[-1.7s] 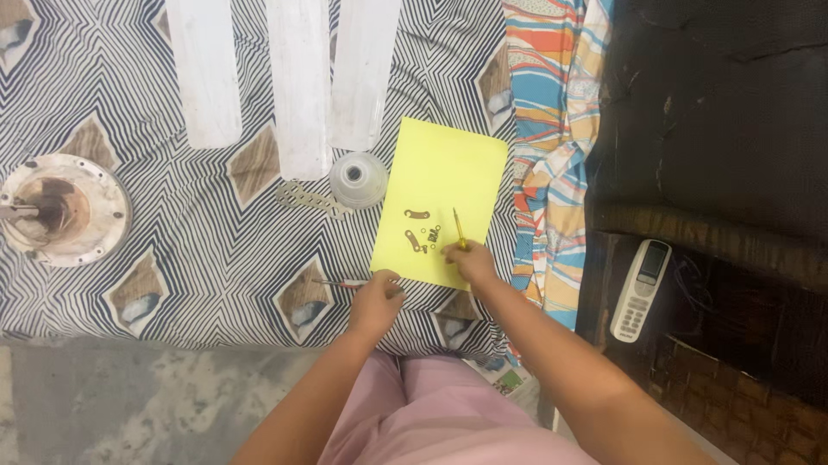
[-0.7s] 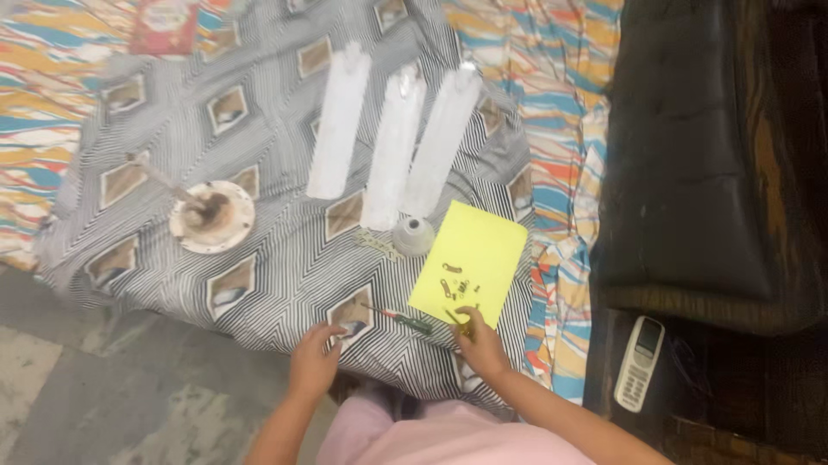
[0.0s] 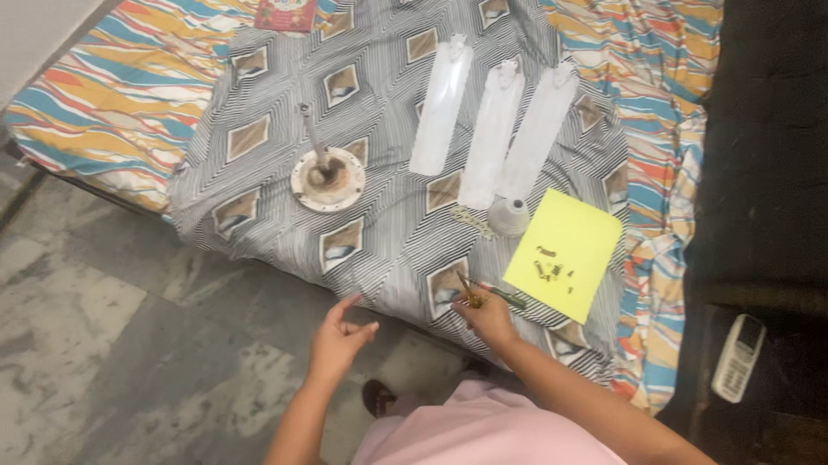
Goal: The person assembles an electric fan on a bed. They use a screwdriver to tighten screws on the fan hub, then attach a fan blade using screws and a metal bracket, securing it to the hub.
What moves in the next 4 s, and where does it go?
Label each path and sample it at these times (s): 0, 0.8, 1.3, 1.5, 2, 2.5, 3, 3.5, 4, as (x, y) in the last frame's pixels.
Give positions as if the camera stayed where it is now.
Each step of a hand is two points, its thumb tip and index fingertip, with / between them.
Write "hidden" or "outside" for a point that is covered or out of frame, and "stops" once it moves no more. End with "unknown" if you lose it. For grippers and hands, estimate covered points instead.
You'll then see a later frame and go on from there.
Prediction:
white fan blade: (441, 106) (441, 106) (415, 94) (419, 103) (409, 92) (408, 166) (413, 181) (419, 202) (418, 241)
yellow screwdriver: (467, 289) (443, 217) (438, 169) (440, 171) (433, 158) (449, 257) (459, 276) (472, 296) (491, 326)
fan motor hub with rod: (327, 178) (327, 178) (327, 178) (327, 178) (327, 178) (323, 180) (335, 141) (335, 142) (339, 160)
left hand: (373, 329)/(359, 305) (288, 268)/(286, 260) (314, 222)/(311, 225) (310, 224)/(309, 226) (310, 147)/(291, 138) (327, 108)/(327, 121) (322, 65)/(321, 77) (338, 96)/(318, 87) (352, 193)/(343, 199)
right hand: (456, 311)/(456, 301) (422, 217)/(423, 225) (424, 161)/(436, 165) (426, 162)/(440, 168) (414, 149)/(419, 153) (427, 235)/(431, 243) (436, 242)/(452, 265) (455, 259)/(464, 288) (474, 292)/(488, 317)

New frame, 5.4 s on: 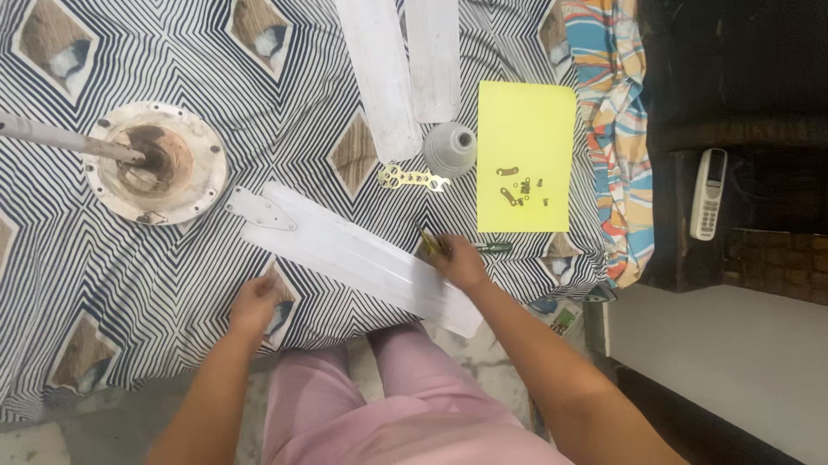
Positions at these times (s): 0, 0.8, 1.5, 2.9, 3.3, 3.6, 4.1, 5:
yellow screwdriver: (431, 244) (423, 262) stops
small curved metal bracket: (508, 196) (509, 196) (459, 192) (205, 208) (199, 209) (196, 209) (186, 210) (199, 220)
left hand: (280, 289)/(270, 282) (307, 282)/(296, 266) (327, 265)/(323, 254) (200, 219)/(192, 230) (198, 220)/(193, 230) (199, 219)/(193, 228) (198, 221)/(191, 230) (289, 340)/(282, 328)
right hand: (434, 260)/(440, 243) (506, 197)/(516, 199) (451, 201)/(451, 188) (204, 203)/(214, 199) (203, 205)/(212, 200) (204, 204)/(212, 200) (199, 199)/(211, 198) (324, 296)/(326, 295)

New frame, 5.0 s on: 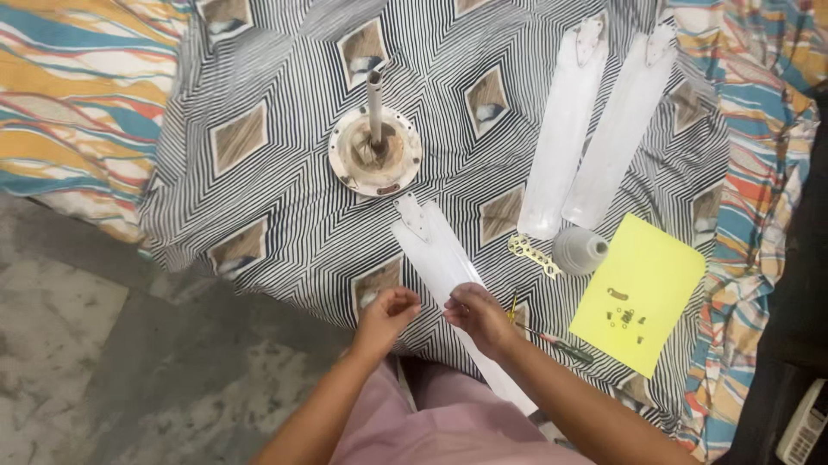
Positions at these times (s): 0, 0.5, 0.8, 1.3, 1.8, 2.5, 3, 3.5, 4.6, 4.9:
left hand: (417, 312)/(415, 301) (398, 395)/(399, 384) (394, 437)/(396, 424) (404, 451)/(403, 434) (497, 391)/(496, 382) (556, 393)/(551, 385) (553, 386)/(547, 381) (543, 391)/(537, 386) (569, 388)/(562, 381) (567, 390)/(561, 386)
right hand: (459, 296)/(457, 297) (515, 414)/(509, 408) outside/(527, 462) outside outside/(631, 464) (627, 353)/(630, 344) (608, 341)/(612, 337) (600, 326)/(601, 318) (604, 322)/(603, 312) (594, 316)/(596, 310)

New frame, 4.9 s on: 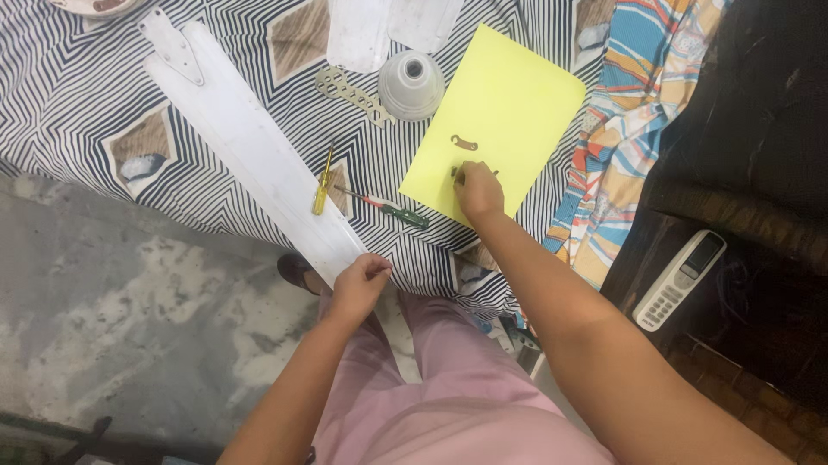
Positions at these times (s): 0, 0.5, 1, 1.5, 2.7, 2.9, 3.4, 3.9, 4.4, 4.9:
yellow screwdriver: (322, 183) (322, 183) (322, 183) (322, 183) (322, 183) (322, 183) (322, 183) (322, 183) (322, 183) (311, 154)
small metal screw: hidden hidden (422, 312) (445, 391) outside outside outside outside hidden hidden
left hand: (386, 273)/(385, 268) (391, 267)/(389, 260) (416, 287)/(419, 271) (427, 327)/(428, 311) (196, 413)/(213, 384) (176, 432)/(197, 393) (166, 392)/(190, 348) (89, 277)/(127, 232) (58, 139)/(88, 121) (73, 142)/(90, 126)
right hand: (457, 186)/(462, 179) (449, 200)/(454, 195) (424, 289)/(428, 283) (458, 344)/(454, 329) outside/(186, 463) outside/(184, 455) (167, 427)/(164, 396) (81, 298)/(76, 268) (132, 170)/(143, 148) (299, 177)/(316, 169)

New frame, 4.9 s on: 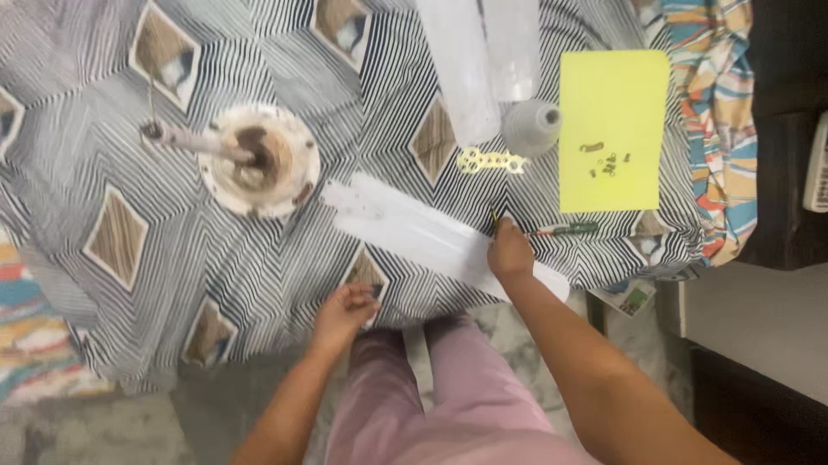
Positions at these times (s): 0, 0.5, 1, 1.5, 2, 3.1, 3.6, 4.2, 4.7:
white fan blade: (437, 242) (437, 242) (447, 257) (430, 265) (401, 267) (434, 271) (434, 273) (467, 262) outside
yellow screwdriver: (495, 220) (509, 206) (509, 206) (509, 206) (509, 206) (509, 206) (509, 206) (509, 206) hidden
small metal screw: hidden hidden hidden hidden hidden (382, 265) (417, 269) (514, 315) outside
left hand: (377, 308)/(372, 292) (365, 300)/(358, 285) (327, 291)/(321, 279) (313, 280)/(307, 268) (317, 266)/(311, 254) (371, 264)/(372, 250) (369, 257)/(356, 257) (428, 219)/(417, 196) outside
right hand: (496, 241)/(504, 228) (462, 242)/(465, 204) (411, 280)/(410, 215) (406, 302)/(402, 232) (380, 300)/(383, 230) (384, 278)/(379, 260) (420, 279)/(420, 267) (517, 329)/(523, 318) outside

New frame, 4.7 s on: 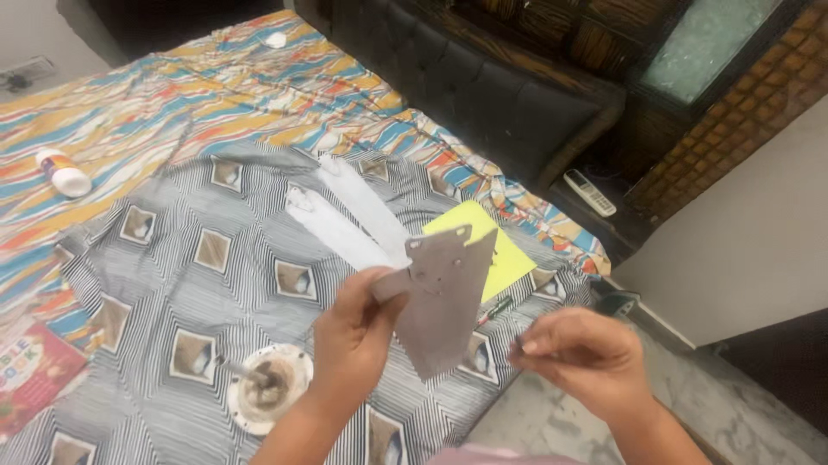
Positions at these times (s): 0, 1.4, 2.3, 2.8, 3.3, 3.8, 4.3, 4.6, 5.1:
white fan blade: (446, 300) (469, 372) (463, 371) (465, 374) (470, 388) (468, 396) (464, 399) (461, 388) (448, 379)
small metal screw: (517, 344) (493, 341) (459, 302) (468, 309) (456, 317) hidden hidden hidden hidden
left hand: (400, 302)/(388, 274) (453, 318)/(444, 291) (441, 321)/(441, 295) (443, 328)/(445, 298) (458, 346)/(446, 318) (457, 352)/(453, 327) (447, 348)/(446, 326) (433, 343)/(422, 320) (438, 340)/(427, 331)
right hand: (533, 365)/(538, 349) (505, 352)/(508, 343) (470, 314)/(467, 302) (479, 319)/(488, 290) (465, 330)/(468, 310) (458, 338)/(465, 320) (462, 346)/(464, 325) (455, 339)/(458, 308) (456, 330)/(451, 319)

